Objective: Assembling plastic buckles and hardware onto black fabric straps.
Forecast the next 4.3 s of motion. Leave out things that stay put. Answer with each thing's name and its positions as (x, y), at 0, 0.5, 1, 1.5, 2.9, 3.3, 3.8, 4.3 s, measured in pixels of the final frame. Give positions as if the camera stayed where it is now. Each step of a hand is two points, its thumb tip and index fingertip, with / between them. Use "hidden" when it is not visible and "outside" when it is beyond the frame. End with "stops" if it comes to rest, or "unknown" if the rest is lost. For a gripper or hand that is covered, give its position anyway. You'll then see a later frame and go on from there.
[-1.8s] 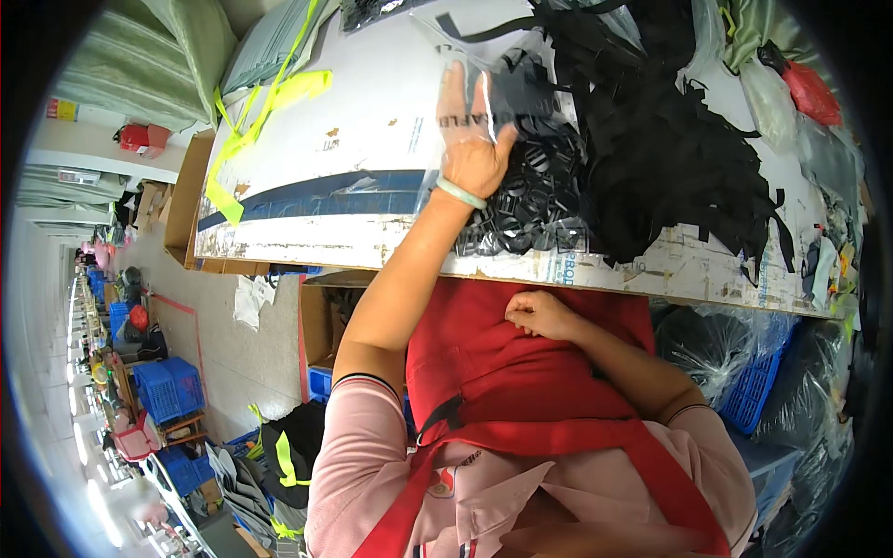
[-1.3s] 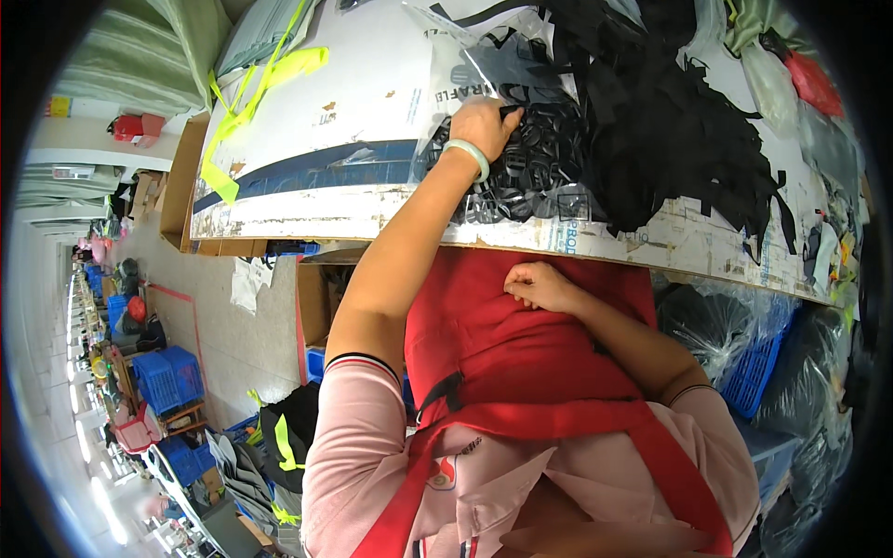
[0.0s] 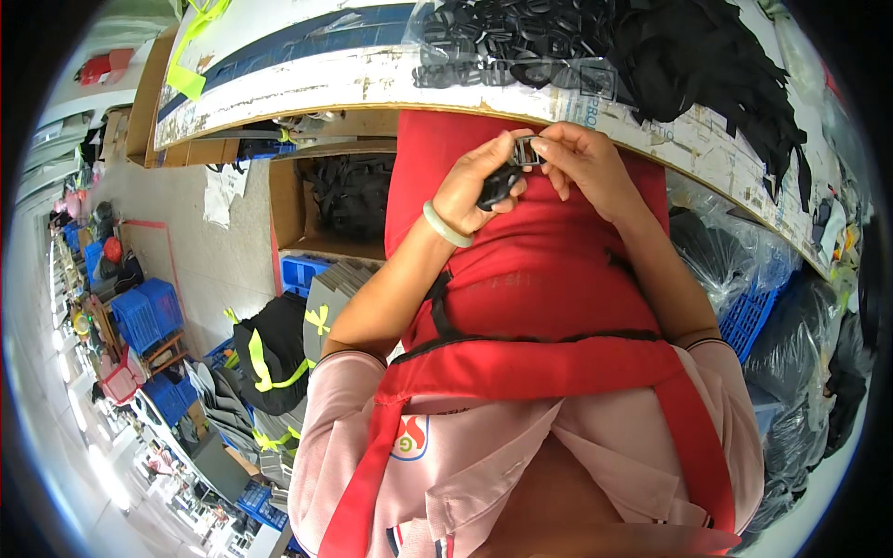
handful of black plastic buckles: (498, 186) (508, 211) (503, 202) (518, 197) (479, 212) (484, 208) (476, 185) (477, 186)
black plastic buckle: (527, 151) (532, 149) (537, 162) (555, 159) (504, 166) (519, 164) (514, 161) (513, 159)
black fabric strap: hidden hidden hidden hidden (575, 164) (550, 211) (552, 206) (546, 212)
left hand: (507, 143)/(531, 143) (522, 162)/(533, 170) (524, 163)/(533, 172) (544, 160)/(562, 161) (490, 166)/(506, 173) (513, 178)/(516, 174) (508, 172)/(505, 165) (508, 175)/(501, 165)
right hand: (540, 142)/(537, 153) (546, 153)/(538, 159) (646, 128)/(644, 127) (664, 124)/(663, 124) (562, 138)/(553, 143) (536, 182)/(533, 194) (537, 169)/(532, 183) (533, 159)/(526, 161)

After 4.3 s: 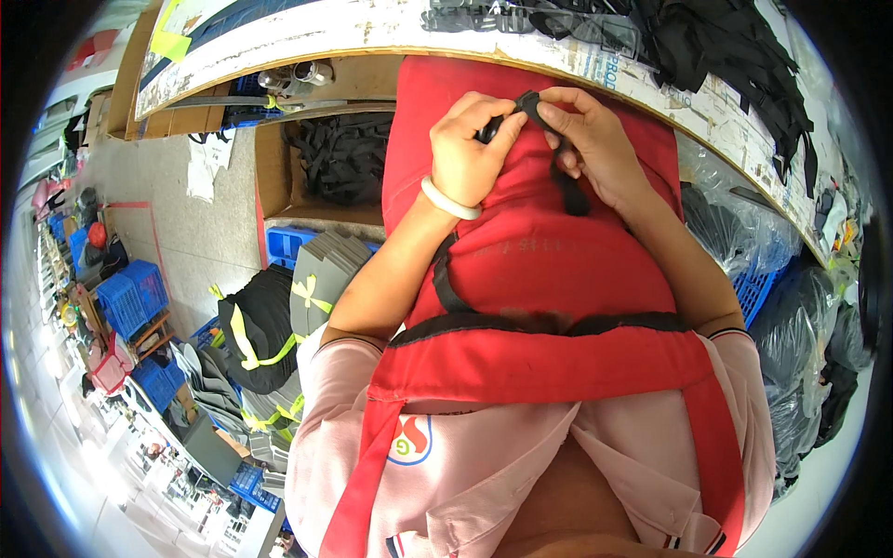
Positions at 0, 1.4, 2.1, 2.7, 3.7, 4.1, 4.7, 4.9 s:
handful of black plastic buckles: (487, 131) (414, 178) (460, 129) (472, 134) (509, 162) (495, 171) (493, 169) (495, 146)
black plastic buckle: (527, 105) (466, 142) hidden hidden hidden hidden hidden hidden
black fabric strap: (562, 162) (476, 121) hidden hidden hidden hidden hidden hidden
black plastic buckle: hidden hidden hidden (487, 118) (533, 131) (537, 135) (525, 116) (531, 82)
black fabric strap: hidden hidden hidden hidden hidden (713, 33) (764, 42) (606, 82)
left hand: (522, 121)/(515, 109) (441, 140)/(446, 128) (457, 84)/(467, 83) (465, 95)/(482, 94) (523, 126)/(533, 144) (520, 128)/(532, 145) (509, 111)/(530, 127) (517, 85)/(545, 98)
right hand: (550, 105)/(540, 109) (530, 85)/(522, 94) (467, 158)/(475, 163) (501, 134)/(504, 117) (725, 69)/(726, 63) (703, 31)/(709, 17) (757, 17)/(754, 3) (627, 84)/(616, 62)

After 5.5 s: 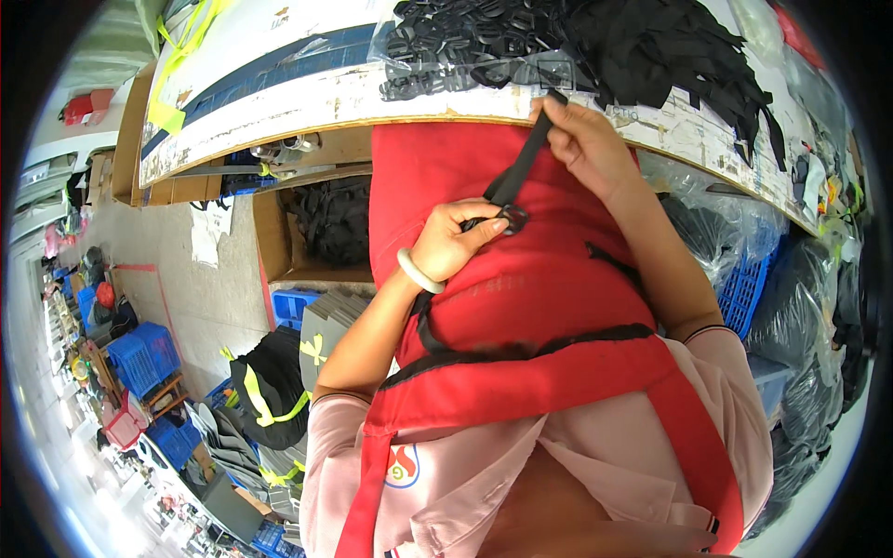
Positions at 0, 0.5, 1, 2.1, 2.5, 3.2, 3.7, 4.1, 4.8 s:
handful of black plastic buckles: (472, 223) (435, 183) (452, 196) (432, 181) (424, 191) (410, 197) (400, 201) (441, 195) (494, 197)
black plastic buckle: (512, 219) (469, 150) (480, 158) (469, 161) (466, 175) hidden hidden hidden hidden
black fabric strap: (522, 160) (498, 195) (488, 184) (481, 173) (470, 190) hidden hidden hidden hidden
black plastic buckle: hidden hidden hidden hidden hidden hidden (446, 183) (447, 161) (518, 165)
left hand: (504, 225)/(509, 222) (466, 169)/(470, 159) (472, 179)/(473, 156) (469, 168)/(466, 156) (460, 179)/(459, 167) (306, 212)/(315, 197) (396, 164)/(411, 158) (442, 165)/(454, 166) (506, 164)/(526, 167)
right hand: (550, 105)/(529, 118) (496, 165)/(494, 179) (495, 148)/(486, 160) (494, 157)/(490, 148) (483, 170)/(477, 174) (419, 229)/(417, 231) (459, 183)/(460, 192) (541, 129)/(537, 128) (551, 176)/(553, 167)

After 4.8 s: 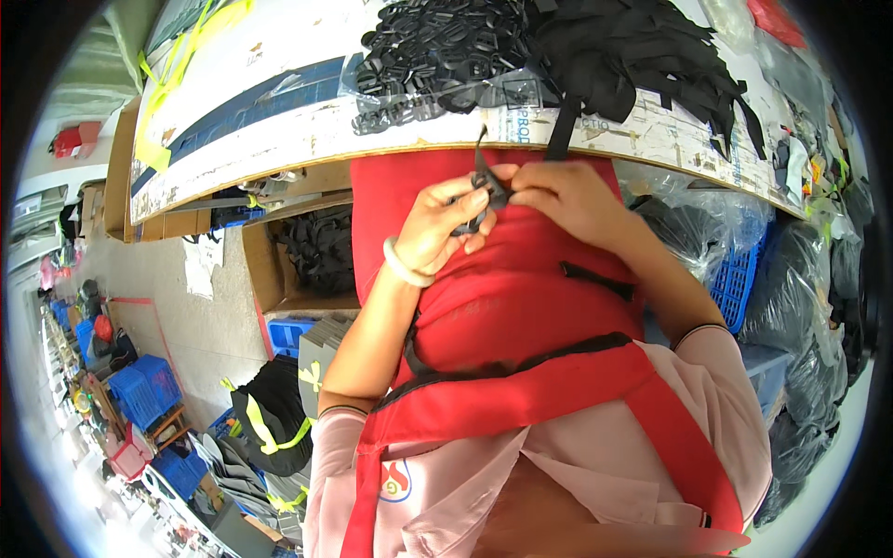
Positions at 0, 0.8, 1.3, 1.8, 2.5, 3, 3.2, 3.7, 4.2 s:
handful of black plastic buckles: (467, 223) (417, 212) (426, 222) (429, 222) (424, 229) (416, 214) (419, 218) (420, 224) (394, 246)
black plastic buckle: (488, 190) (450, 188) (453, 193) (454, 193) (459, 194) (452, 193) (454, 196) (455, 200) (434, 231)
black fabric strap: (487, 167) (486, 184) (485, 220) (486, 221) (468, 202) (467, 208) (464, 211) (464, 216) (437, 213)
left hand: (477, 190)/(497, 191) (452, 197)/(459, 192) (454, 208)/(452, 193) (455, 206)/(450, 192) (452, 212)/(450, 201) (443, 198)/(444, 185) (449, 204)/(451, 191) (449, 208)/(449, 194) (413, 238)/(418, 225)
right hand: (524, 197)/(525, 187) (491, 191)/(485, 193) (479, 197)/(478, 211) (478, 198)/(477, 213) (472, 186)/(465, 193) (475, 212)/(485, 218) (464, 205)/(478, 217) (459, 204)/(475, 218) (451, 195)/(458, 211)

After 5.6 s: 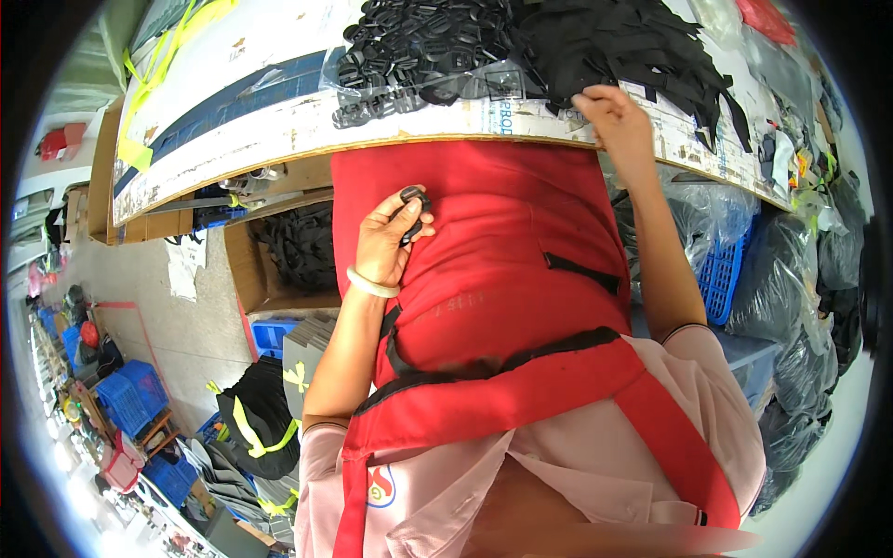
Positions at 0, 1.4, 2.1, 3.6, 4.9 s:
black plastic buckle: (413, 197) (429, 191) (428, 196) (406, 219) hidden
black fabric strap: hidden (468, 230) (468, 226) (396, 197) hidden
left hand: (413, 204)/(420, 193) (432, 209)/(430, 195) (428, 211)/(424, 199) (397, 238)/(401, 226) (428, 219)/(431, 206)
right hand: (579, 101)/(583, 95) (454, 201)/(455, 214) (452, 194)/(455, 210) (423, 192)/(424, 205) (509, 161)/(505, 163)

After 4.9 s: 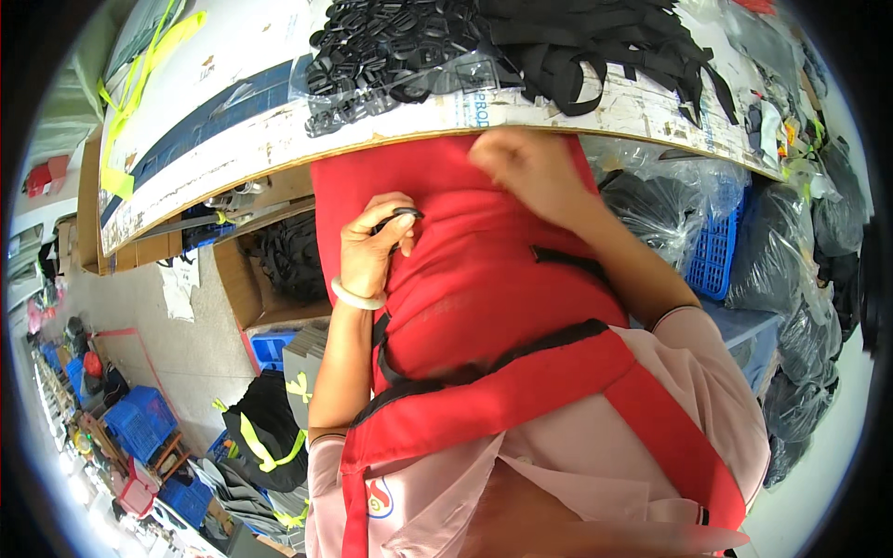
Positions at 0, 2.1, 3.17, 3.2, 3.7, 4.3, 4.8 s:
handful of black plastic buckles: (381, 227) hidden hidden hidden (321, 249) (375, 253) (373, 253)
black plastic buckle: (407, 213) (415, 195) (355, 277) (332, 287) hidden hidden hidden
black fabric strap: hidden (399, 150) (387, 239) (369, 246) hidden hidden hidden
black fabric strap: hidden hidden hidden hidden (520, 47) (489, 200) (460, 233)
left hand: (410, 220)/(411, 206) (407, 195)/(418, 190) (341, 278)/(346, 266) (315, 285)/(317, 270) (329, 255)/(318, 215) (376, 205)/(395, 205) (360, 207)/(378, 213)
right hand: (486, 153)/(483, 155) (435, 202)/(430, 193) (456, 162)/(454, 166) (471, 152)/(469, 153) (536, 41)/(532, 26) (498, 94)/(491, 83) (396, 206)/(399, 215)

